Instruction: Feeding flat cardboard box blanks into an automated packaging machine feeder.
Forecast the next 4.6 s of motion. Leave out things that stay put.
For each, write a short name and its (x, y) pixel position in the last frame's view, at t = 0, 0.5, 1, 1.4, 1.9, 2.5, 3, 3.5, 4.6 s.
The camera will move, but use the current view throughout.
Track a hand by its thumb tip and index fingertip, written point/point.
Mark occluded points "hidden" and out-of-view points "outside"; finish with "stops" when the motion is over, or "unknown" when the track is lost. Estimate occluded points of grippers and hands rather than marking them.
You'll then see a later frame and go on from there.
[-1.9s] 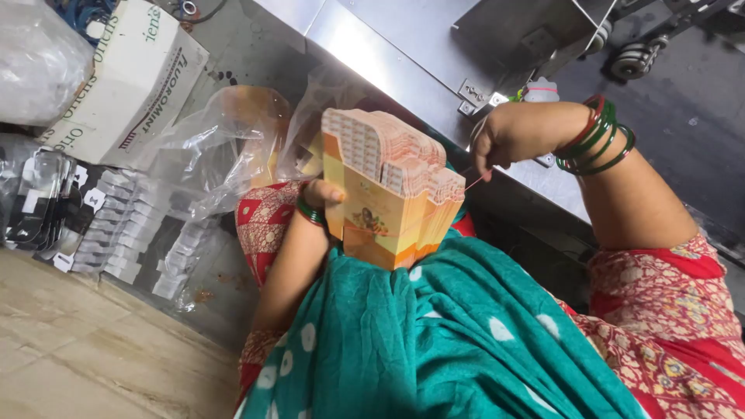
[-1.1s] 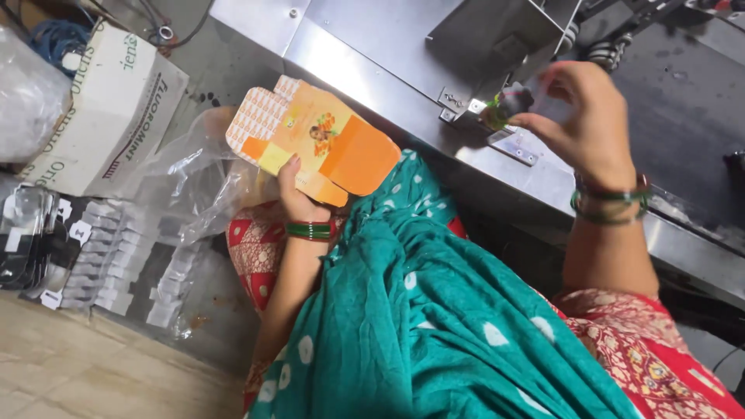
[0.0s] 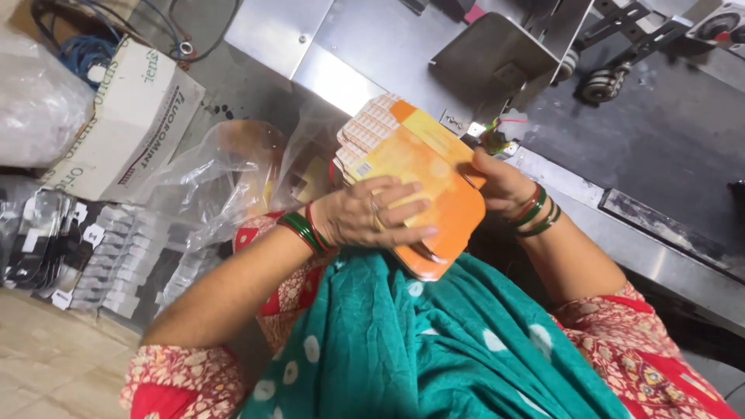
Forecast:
stack of orange box blanks: (410, 184) (401, 151) (418, 96) (432, 54) (422, 50) (396, 20) stops
small bundle of orange box blanks: hidden hidden hidden hidden hidden (415, 138) (420, 156) (410, 164) (411, 160)
left hand: (412, 229)/(435, 227) (360, 220)/(344, 150) (408, 120)/(408, 95) (420, 84)/(414, 56) (432, 77)/(427, 34) (400, 157)/(390, 111) (424, 162)/(410, 128) (418, 165)/(404, 136) (400, 168)/(389, 138)
right hand: (485, 145)/(433, 152) (448, 173)/(425, 144) (406, 148)/(403, 125) (430, 118)/(420, 120) (429, 120)/(414, 115) (413, 169)/(417, 143) (438, 168)/(459, 158) (433, 181)/(442, 156) (437, 178)/(452, 161)

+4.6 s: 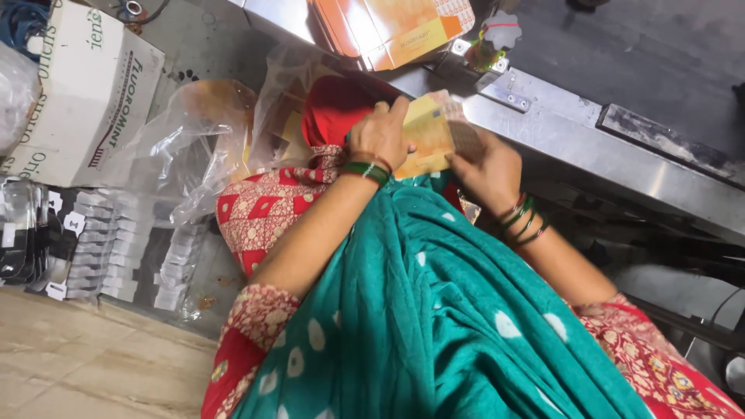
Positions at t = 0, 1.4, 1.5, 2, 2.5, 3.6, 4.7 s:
small bundle of orange box blanks: (424, 135) (502, 39) outside outside outside outside outside
left hand: (412, 144)/(397, 112) (434, 94)/(412, 36) (441, 2)/outside outside outside outside outside
right hand: (454, 154)/(469, 132) (516, 131)/(550, 67) (544, 114)/(598, 58) (545, 125)/(585, 106) (541, 120)/(576, 102) (535, 117)/(565, 100) (536, 118)/(560, 105)

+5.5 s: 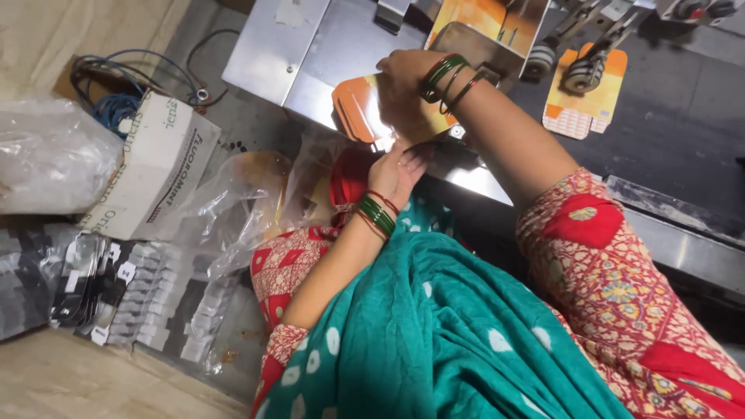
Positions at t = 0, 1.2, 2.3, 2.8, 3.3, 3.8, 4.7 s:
small bundle of orange box blanks: (417, 111) (417, 168) outside outside outside outside outside
left hand: (399, 139)/(411, 143) (397, 199)/(373, 180) outside (455, 17)/outside outside/(460, 8) outside/(439, 20) (444, 30)/(439, 39)
right hand: (389, 95)/(380, 66) (425, 197)/(427, 169) (527, 179)/(555, 163) (525, 174)/(549, 158) stops

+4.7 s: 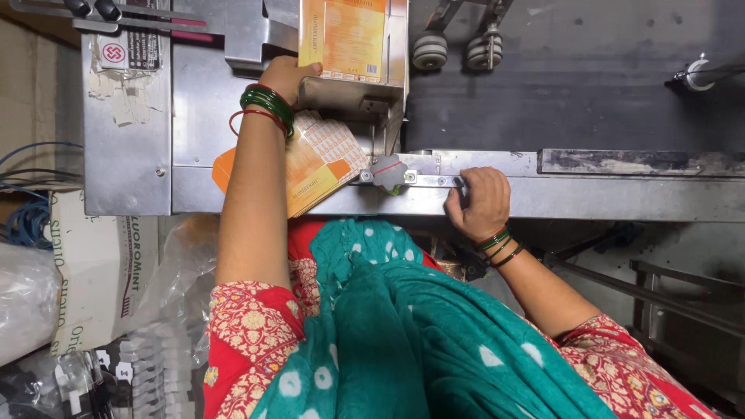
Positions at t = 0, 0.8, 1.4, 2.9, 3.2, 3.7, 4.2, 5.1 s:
small bundle of orange box blanks: (343, 33) (345, 34) (344, 36) (291, 140) stops
small bundle of orange box blanks: hidden hidden hidden hidden hidden (321, 182) (328, 180) (368, 248)
left hand: (318, 65)/(320, 72) (322, 70)/(312, 64) (322, 67)/(315, 64) (228, 205)/(194, 192) (332, 245)/(328, 228) (328, 202)/(354, 200) (329, 210)/(341, 205) (357, 276)/(342, 264)
right hand: (455, 190)/(464, 171) (455, 188)/(465, 171) (454, 188)/(463, 169) (453, 197)/(456, 190) (323, 230)/(318, 206) (260, 188)/(295, 159) (273, 183)/(291, 154) (383, 263)/(381, 226)

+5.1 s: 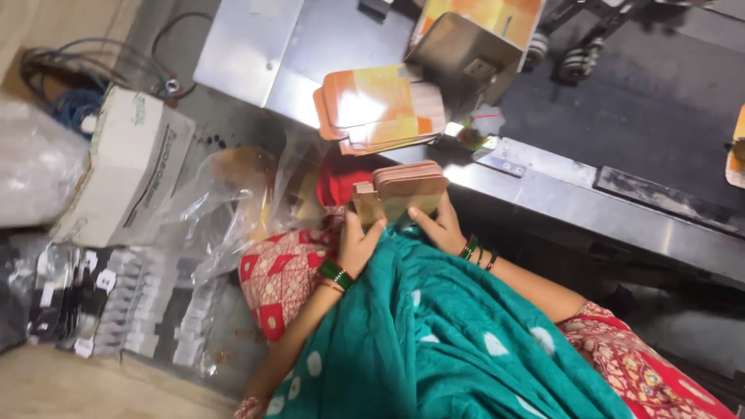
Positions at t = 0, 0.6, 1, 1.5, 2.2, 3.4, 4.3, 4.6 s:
small bundle of orange box blanks: (400, 193) outside outside outside outside outside (448, 0) (448, 4)
left hand: (381, 217)/(369, 203) (391, 39)/(367, 2) outside outside (442, 10)/(431, 22) outside/(415, 7) (433, 8)/(409, 4) (437, 8)/(416, 8)
right hand: (412, 208)/(421, 174) (510, 176)/(553, 147) (516, 180)/(551, 161) (512, 176)/(542, 158) (507, 174)/(533, 156) (504, 173)/(524, 159) stops

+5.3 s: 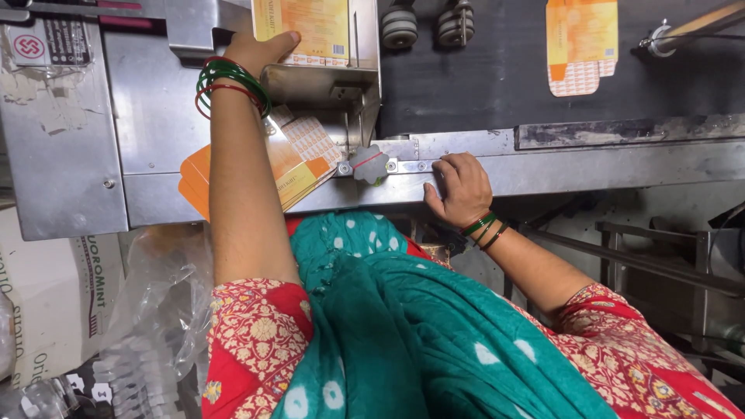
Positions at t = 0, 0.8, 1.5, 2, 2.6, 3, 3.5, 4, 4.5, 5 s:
left hand: (294, 39)/(279, 39) (292, 35)/(275, 43) (290, 32)/(279, 55) (285, 37)/(272, 49) (283, 39)/(265, 48) (294, 59)/outside (292, 57)/(270, 16) (298, 54)/(273, 19) (299, 52)/(273, 23) (295, 55)/(277, 8)

